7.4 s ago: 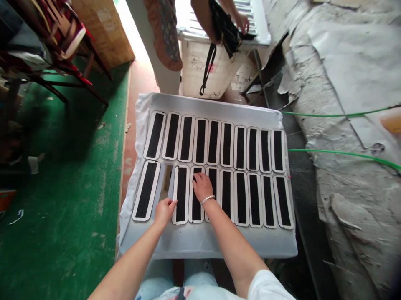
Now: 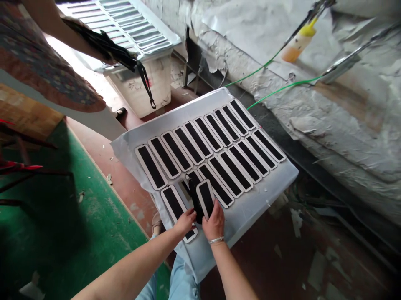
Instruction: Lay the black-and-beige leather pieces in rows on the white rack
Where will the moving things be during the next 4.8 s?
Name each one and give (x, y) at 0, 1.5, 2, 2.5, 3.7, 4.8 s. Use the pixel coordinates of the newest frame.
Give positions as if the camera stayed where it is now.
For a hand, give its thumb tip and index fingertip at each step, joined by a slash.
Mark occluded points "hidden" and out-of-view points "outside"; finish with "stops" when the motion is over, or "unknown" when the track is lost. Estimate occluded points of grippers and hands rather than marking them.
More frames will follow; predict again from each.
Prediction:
black-and-beige leather piece: (206, 199) (198, 191) (204, 193) (200, 195) (207, 198) (191, 196)
left hand: (195, 210)/(195, 207) (183, 192)/(183, 175) (186, 188)/(188, 189) (188, 192)/(188, 188) (205, 225)/(206, 217) (182, 194)/(181, 192)
right hand: (206, 214)/(215, 198) (201, 202)/(209, 191) (206, 204)/(218, 192) (204, 209)/(214, 194) (208, 213)/(224, 201) (194, 213)/(205, 198)

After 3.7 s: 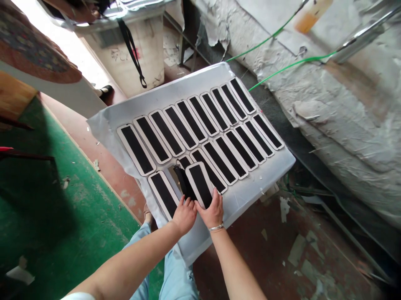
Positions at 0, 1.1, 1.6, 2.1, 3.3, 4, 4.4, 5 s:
black-and-beige leather piece: (200, 185) (182, 183) (180, 183) (181, 184) (183, 188) stops
left hand: (195, 213)/(197, 204) (171, 181)/(170, 178) (165, 171)/(164, 171) (156, 176)/(158, 172) (182, 164)/(181, 159) (170, 164)/(173, 159) (153, 178)/(151, 176) (159, 173)/(160, 170)
right hand: (199, 201)/(217, 188) (184, 201)/(196, 185) (181, 200)/(191, 184) (181, 200)/(190, 183) (205, 197)/(211, 190) (194, 198)/(195, 192) (174, 213)/(177, 202) (172, 214)/(176, 204)

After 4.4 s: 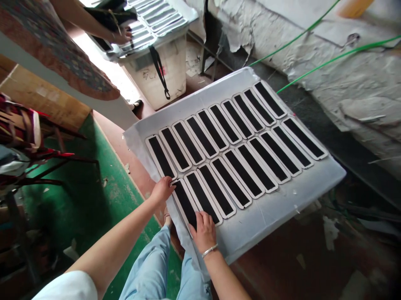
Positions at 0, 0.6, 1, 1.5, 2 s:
left hand: (174, 186)/(172, 184) (179, 182)/(181, 178) (179, 182)/(180, 179) stops

